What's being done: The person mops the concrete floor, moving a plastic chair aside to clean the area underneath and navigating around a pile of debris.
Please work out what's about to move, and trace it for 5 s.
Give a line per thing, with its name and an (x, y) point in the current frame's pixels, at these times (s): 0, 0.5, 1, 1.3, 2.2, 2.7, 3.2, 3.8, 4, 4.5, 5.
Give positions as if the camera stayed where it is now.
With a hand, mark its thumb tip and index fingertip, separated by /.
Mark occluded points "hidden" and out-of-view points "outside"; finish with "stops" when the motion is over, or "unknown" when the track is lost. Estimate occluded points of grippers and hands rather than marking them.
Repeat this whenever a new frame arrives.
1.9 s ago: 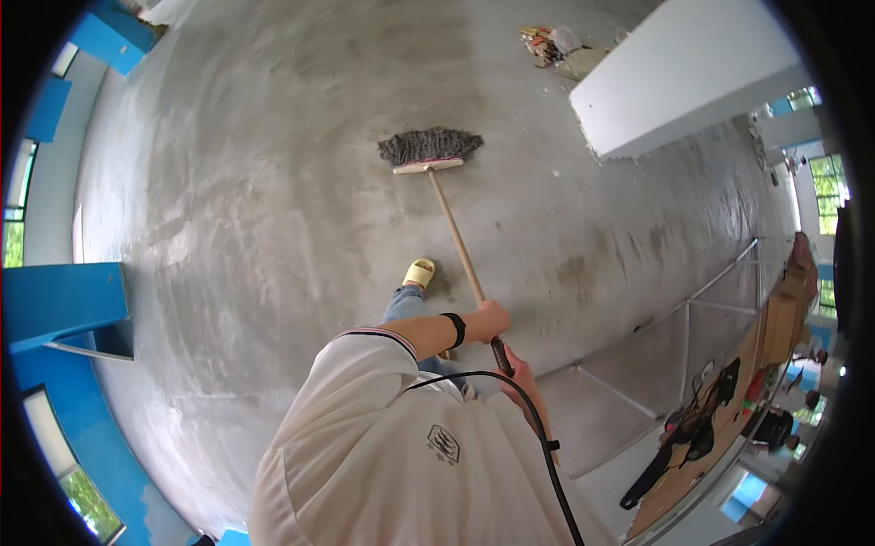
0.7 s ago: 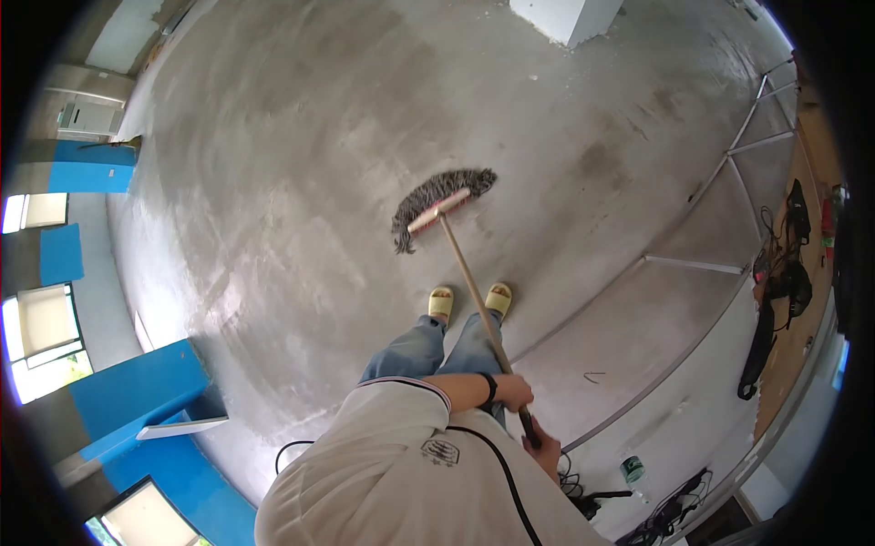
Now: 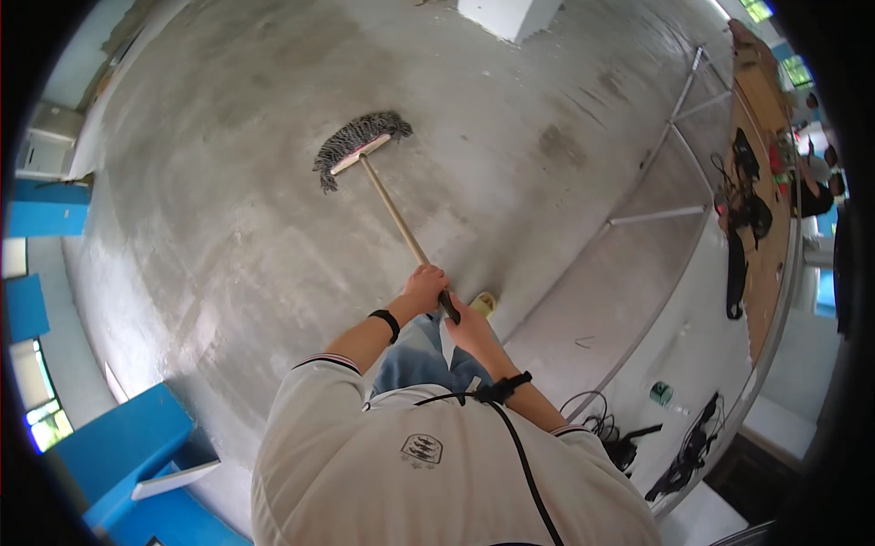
string mop with wooden handle: (387, 199) (428, 288) (450, 364) (444, 368) (447, 450) (445, 412) (430, 339) (417, 446) (428, 472) (439, 481) (430, 406)
left hand: (440, 295)/(444, 289) (464, 388)/(464, 381) (460, 445)/(461, 438) (459, 490)/(463, 487) (440, 454)/(429, 445) (427, 461)/(419, 439) (433, 377)/(425, 352) (431, 484)/(431, 479) (425, 521)/(432, 518) (403, 526)/(419, 521) (414, 456)/(429, 448)
right hand: (450, 320)/(454, 294) (477, 419)/(484, 395) (474, 478)/(481, 459) (470, 520)/(482, 503) outside/(461, 540) (423, 535)/(435, 521) (428, 456)/(442, 439) (427, 528)/(437, 514) outside outside (419, 491)/(430, 481)

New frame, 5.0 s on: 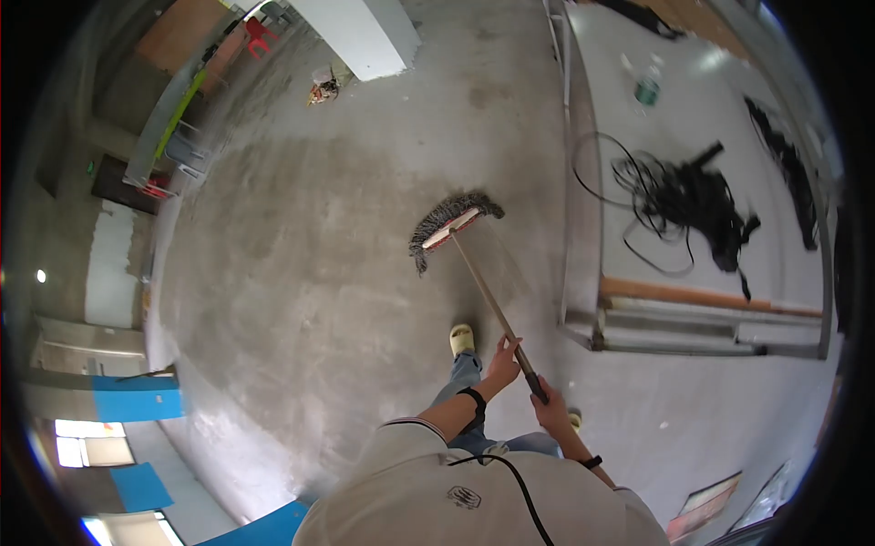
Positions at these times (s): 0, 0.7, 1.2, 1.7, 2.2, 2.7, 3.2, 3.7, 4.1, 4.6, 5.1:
string mop with wooden handle: (473, 273) (383, 156) (391, 129) (432, 227) (463, 334) (479, 370) (470, 209) (430, 133) (415, 213) (394, 270) (421, 181)
left hand: (511, 362)/(521, 340) (390, 240)/(397, 228) (419, 177)/(422, 172) (477, 315)/(474, 319) (467, 442)/(459, 439) (452, 454)/(450, 446) (470, 301)/(471, 298) (437, 221)/(437, 221) (397, 335)/(406, 331) (354, 387)/(367, 381) (397, 278)/(401, 276)
right hand: (535, 394)/(541, 373) (443, 206)/(447, 199) (460, 168)/(471, 175) (462, 378)/(464, 383) (435, 524)/(440, 522) (416, 516)/(428, 512) (448, 343)/(455, 344) (417, 224)/(417, 232) (378, 343)/(393, 341) (340, 402)/(357, 399) (372, 288)/(390, 285)

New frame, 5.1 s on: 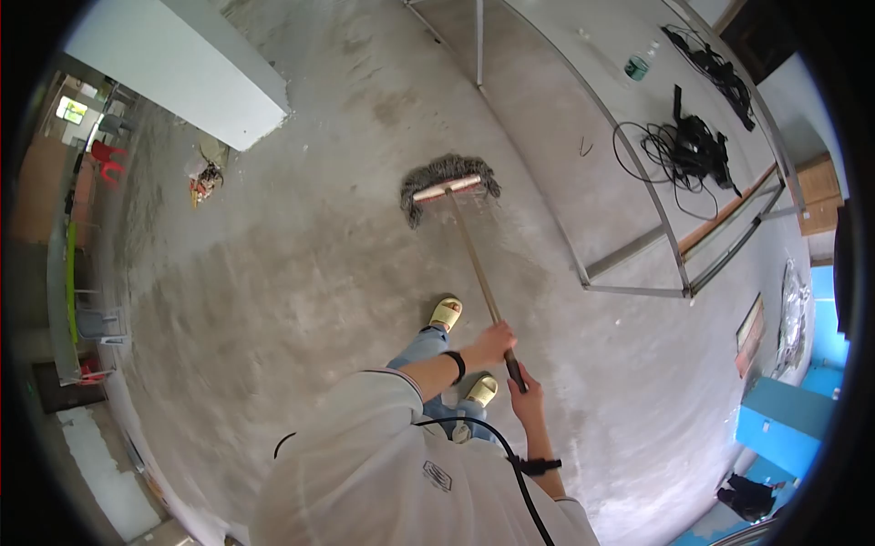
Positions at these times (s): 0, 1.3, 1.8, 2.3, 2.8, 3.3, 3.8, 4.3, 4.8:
string mop with wooden handle: (466, 238) (448, 346) (376, 223) (339, 209) (346, 319) (325, 312) (216, 237) (168, 304) (178, 350)
left hand: (505, 352)/(507, 347) (480, 450)/(482, 446) (438, 330)/(440, 325) (383, 313)/(386, 309) (398, 426)/(401, 422) (397, 424)/(397, 418) (268, 290)/(270, 284) (213, 319)/(213, 316) (221, 329)/(220, 326)
right hand: (511, 381)/(522, 365) (493, 486)/(498, 463) (448, 366)/(450, 332) (387, 350)/(390, 315) (400, 467)/(406, 439) (396, 463)/(395, 434) (251, 309)/(250, 285) (201, 323)/(196, 310) (202, 325)/(193, 324)

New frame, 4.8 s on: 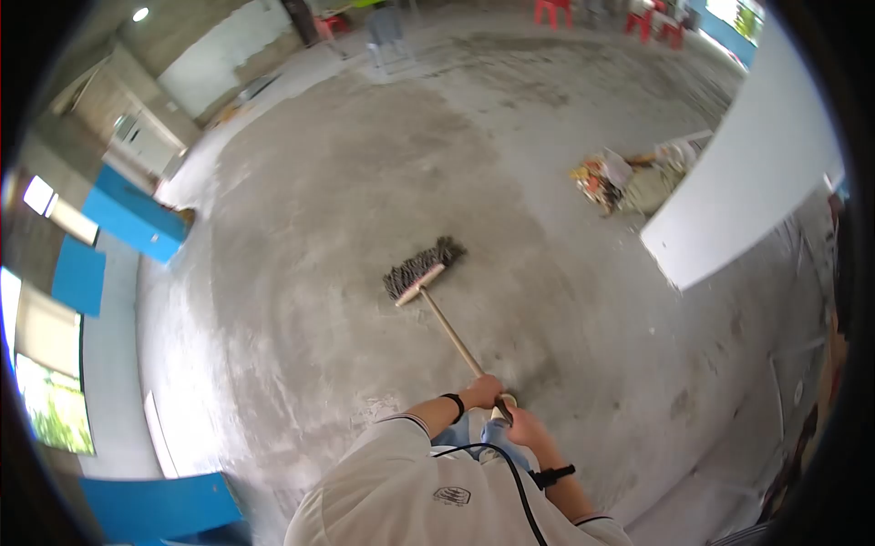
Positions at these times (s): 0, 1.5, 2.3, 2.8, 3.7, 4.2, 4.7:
string mop with wooden handle: (444, 322) (268, 331) (177, 409) (171, 443) (169, 491) (200, 504) (156, 444)
left hand: (492, 401)/(495, 397) (246, 320)/(245, 324) (161, 426)/(162, 423) (139, 469)/(144, 467) (160, 539)/(158, 533) outside (170, 489)/(173, 491)
right hand: (509, 425)/(505, 397) (273, 338)/(279, 346) (181, 394)/(187, 397) (198, 421)/(202, 423) (196, 499)/(198, 501) (218, 543)/(221, 543) (168, 474)/(172, 468)

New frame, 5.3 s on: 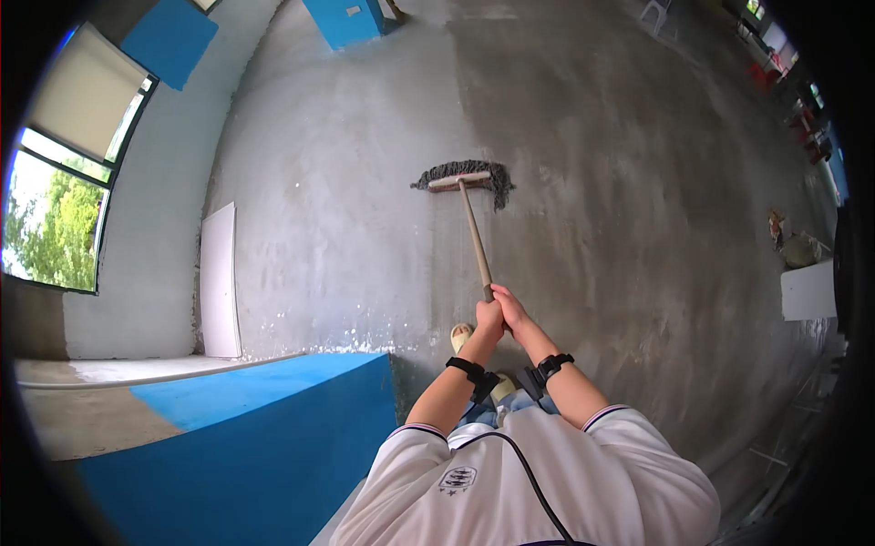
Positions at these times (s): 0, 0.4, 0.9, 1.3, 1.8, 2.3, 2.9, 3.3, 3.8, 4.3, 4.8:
string mop with wooden handle: (473, 227) (439, 183) (462, 270) (461, 346) (447, 413) (462, 298) (475, 156) (437, 92) (423, 70) (431, 47) (411, 90)
left hand: (499, 289)/(501, 296) (448, 243)/(445, 248) (461, 387)/(459, 395) (460, 466)/(457, 462) (444, 532)/(439, 530) (458, 431)/(454, 432) (505, 219)/(495, 223) (458, 131)/(450, 136) (416, 105)/(412, 114) (441, 77)/(443, 84) (400, 145)/(399, 156)
right hand: (496, 289)/(489, 287) (485, 277)/(482, 272) (483, 330)/(483, 332) (447, 404)/(446, 410) (438, 487)/(443, 487) (453, 394)/(458, 386) (490, 221)/(498, 208) (449, 140)/(452, 142) (414, 117)/(426, 121) (435, 85)/(441, 89) (399, 141)/(413, 150)

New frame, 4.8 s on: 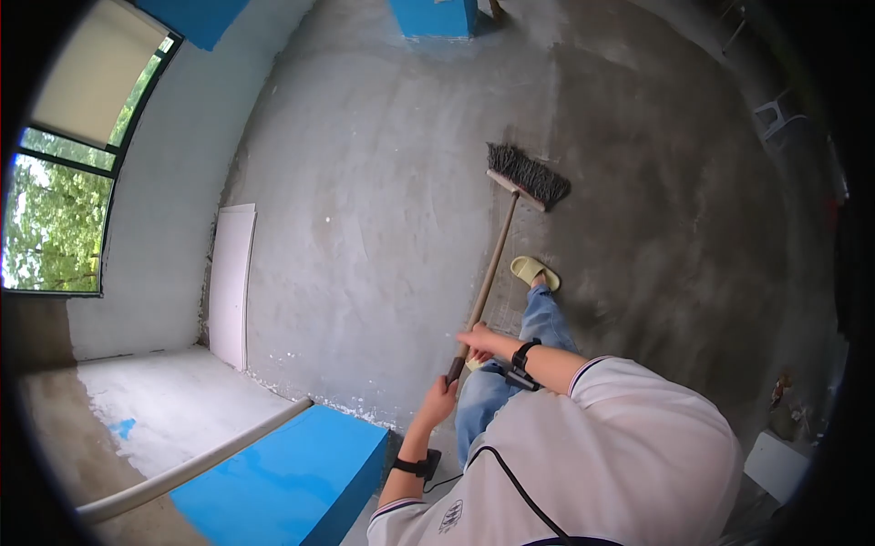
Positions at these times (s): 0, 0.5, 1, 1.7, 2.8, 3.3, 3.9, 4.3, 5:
string mop with wooden handle: (499, 246) (477, 296) (513, 217) (556, 102) (541, 36) (534, 69) (538, 67) (563, 1) outside
left hand: (455, 381)/(450, 387) (426, 456)/(421, 460) (496, 352)/(490, 361) (542, 188)/(538, 205) (527, 84)/(521, 99) (520, 98)/(503, 103) (535, 118)/(522, 115) (570, 12)/(566, 17) outside
right hand: (457, 337)/(472, 340) (429, 417)/(442, 416) (487, 320)/(495, 314) (532, 187)/(532, 184) (582, 66)/(580, 67) (515, 106)/(509, 127) (520, 114)/(521, 118) (552, 23)/(555, 33) (545, 2)/(543, 4)

